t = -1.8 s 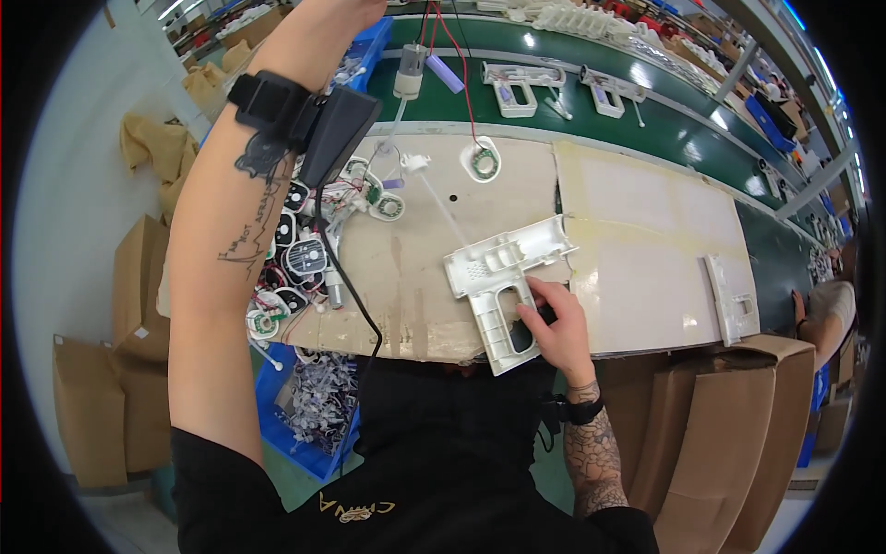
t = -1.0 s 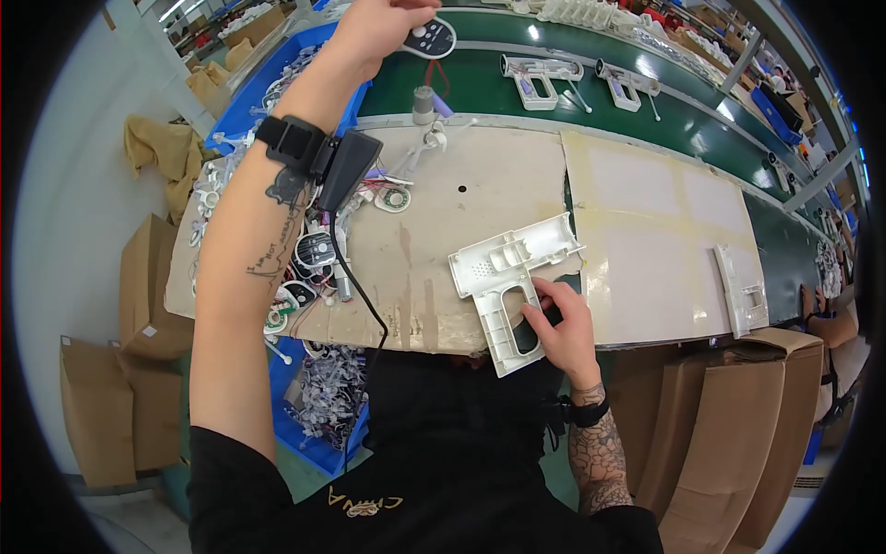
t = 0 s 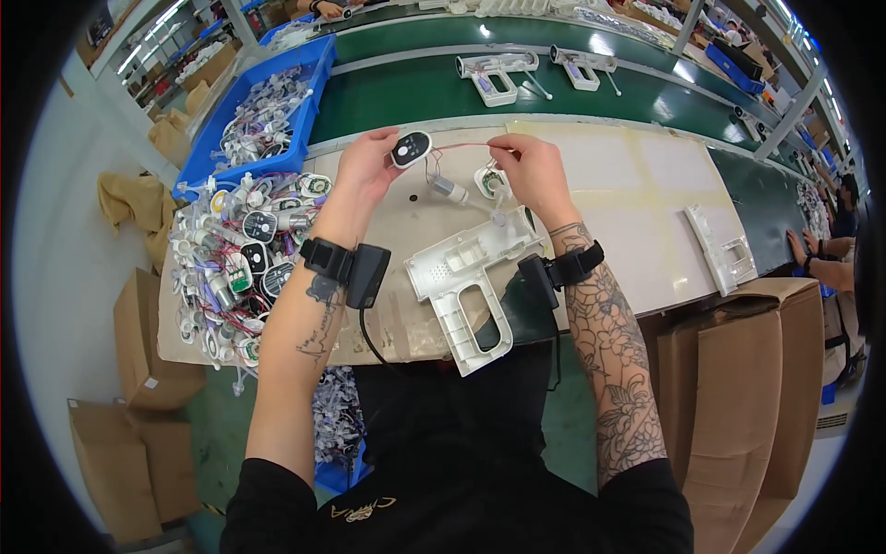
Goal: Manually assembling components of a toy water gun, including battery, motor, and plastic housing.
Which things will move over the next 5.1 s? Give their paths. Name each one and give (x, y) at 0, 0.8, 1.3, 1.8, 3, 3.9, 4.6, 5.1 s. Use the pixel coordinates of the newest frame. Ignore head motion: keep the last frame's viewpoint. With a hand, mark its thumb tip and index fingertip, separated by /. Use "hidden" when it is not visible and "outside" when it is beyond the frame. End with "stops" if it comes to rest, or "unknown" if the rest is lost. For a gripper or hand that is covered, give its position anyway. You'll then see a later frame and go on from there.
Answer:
wired motor, battery and panel assembly: (443, 187) (434, 207) (447, 171) (468, 159) (435, 228) (447, 220) stops
left hand: (393, 135)/(397, 130) (370, 181)/(371, 171) (379, 148)/(374, 128) (399, 191)/(395, 174) (389, 264)/(395, 252) (414, 266)/(412, 242) (403, 257)/(407, 248) (395, 276)/(383, 257)
right hand: (495, 151)/(492, 144) (462, 145)/(468, 129) (391, 194)/(402, 179) (455, 175)/(446, 180) (437, 331)/(431, 304) (435, 330)/(434, 301) (453, 340)/(457, 317) (455, 360)/(449, 337)

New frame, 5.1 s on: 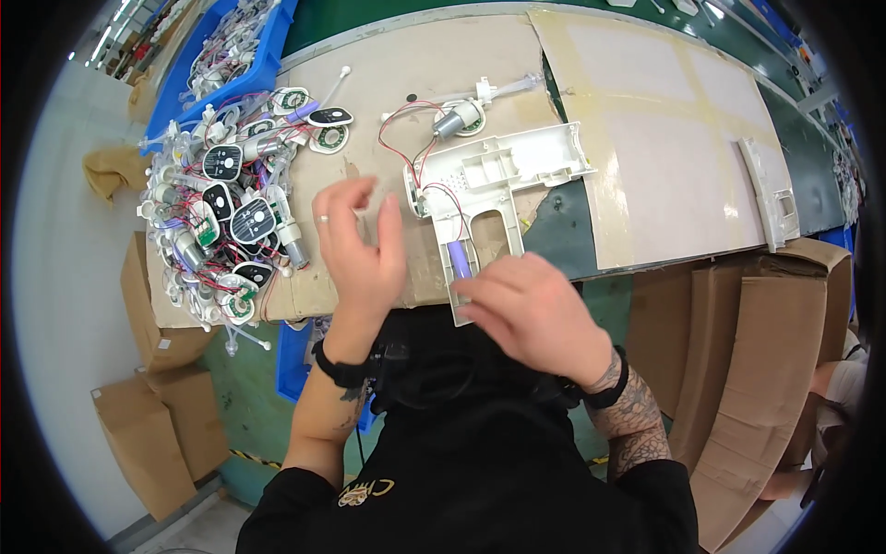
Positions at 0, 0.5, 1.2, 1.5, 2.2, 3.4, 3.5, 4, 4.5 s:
white water gun housing half: (482, 184) (484, 221) (478, 196) stops
wired motor, battery and panel assembly: (448, 125) (449, 125) (447, 122) (456, 124) (424, 127) (430, 129) (431, 127) (428, 128) (439, 125)
left hand: (389, 200)/(371, 176) (464, 270)/(463, 241) (468, 269)/(459, 228) (470, 266)/(459, 225) (434, 217)/(380, 164) (498, 234)/(497, 195) (499, 233)/(497, 194) (498, 232)/(492, 198) (396, 173)/(386, 161)
right hand: (471, 308)/(463, 280) (475, 205)/(466, 206) (437, 93)/(425, 87) (440, 113)/(444, 99) (466, 118)/(464, 115) (558, 167)/(538, 181) (557, 166)/(539, 181) (501, 102)/(498, 84) (425, 62)/(429, 62)

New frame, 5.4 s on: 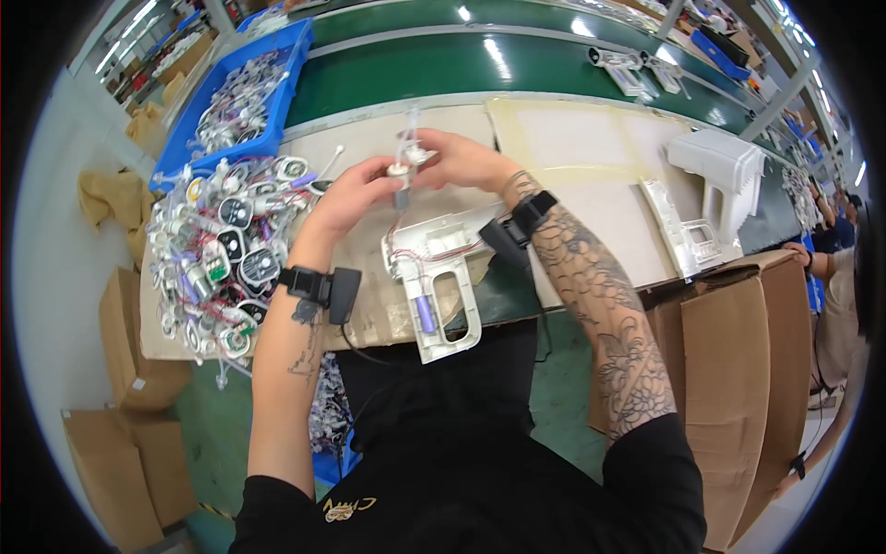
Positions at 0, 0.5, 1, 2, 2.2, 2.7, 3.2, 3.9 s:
wired motor, battery and panel assembly: (401, 194) (399, 185) (452, 241) (434, 243) stops
left hand: (399, 182)/(409, 167) (405, 182)/(406, 164) (447, 253)/(445, 230) (399, 244)/(402, 216) (395, 261)/(392, 228) (412, 264)/(407, 249) (406, 258)/(399, 244) (500, 228)/(513, 206)
right hand: (412, 178)/(401, 150) (421, 153)/(425, 118) (492, 249)/(488, 231) (491, 257)/(492, 249) (497, 258)/(497, 251) (501, 255)/(504, 251) (507, 249)/(505, 221) (525, 239)/(530, 193)

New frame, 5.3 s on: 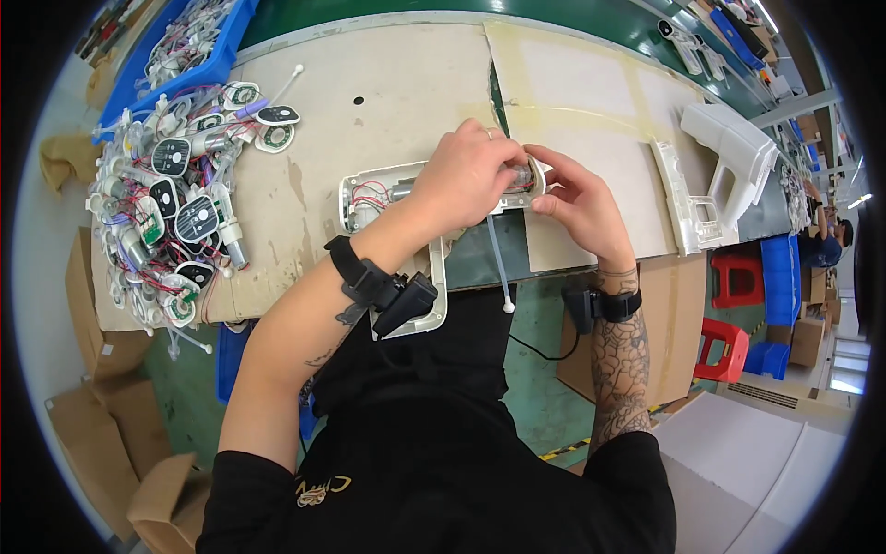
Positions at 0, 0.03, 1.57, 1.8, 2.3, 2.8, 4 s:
white water gun housing half: (415, 215) (415, 215) (415, 215) (415, 215) (415, 215) (415, 215) (392, 144)
wired motor, battery and panel assembly: (404, 190) (404, 190) (401, 190) (423, 193) (423, 189) (410, 194) (384, 126)
left hand: (511, 175)/(517, 164) (511, 175)/(517, 164) (498, 176)/(508, 165) (466, 185)/(485, 159) (462, 246)/(483, 204) (388, 229)/(375, 190) (326, 255)/(318, 237)
right hand: (529, 203)/(528, 151) (528, 203)/(529, 151) (523, 201)/(530, 152) (531, 221)/(539, 180) (496, 227)/(505, 193) (494, 235)/(497, 198) (453, 263)/(455, 238)

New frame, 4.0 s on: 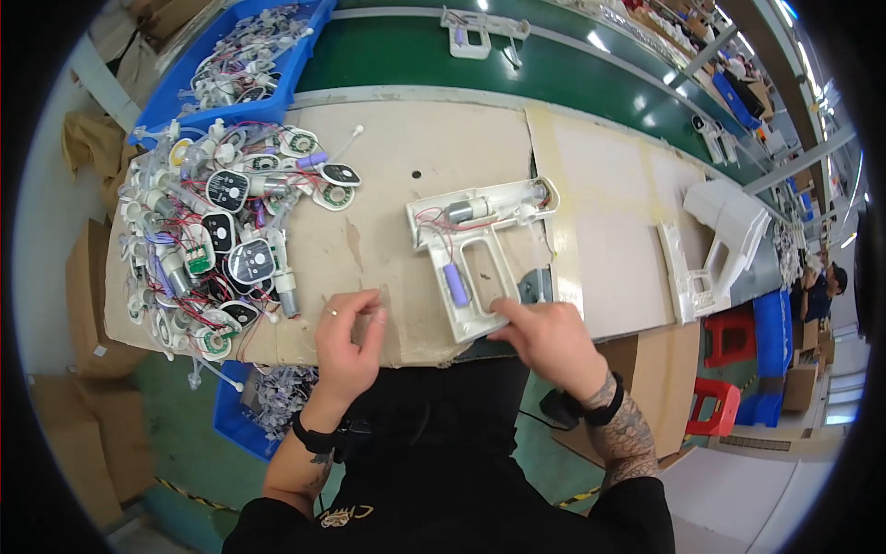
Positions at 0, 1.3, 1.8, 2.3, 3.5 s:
white water gun housing half: (473, 233) (403, 25) stops
wired motor, battery and panel assembly: (462, 212) (401, 15) stops
white water gun housing half: (687, 277) (687, 277) (693, 279) (582, 246) (544, 277)
left hand: (379, 314)/(373, 297) (395, 314)/(392, 312) (399, 318)/(396, 316) (394, 315)/(391, 313) (334, 116)/(333, 99)
right hand: (495, 332)/(499, 311) (429, 86)/(431, 67) (676, 235)/(681, 237) (570, 224)/(575, 194) (562, 221)/(564, 204)

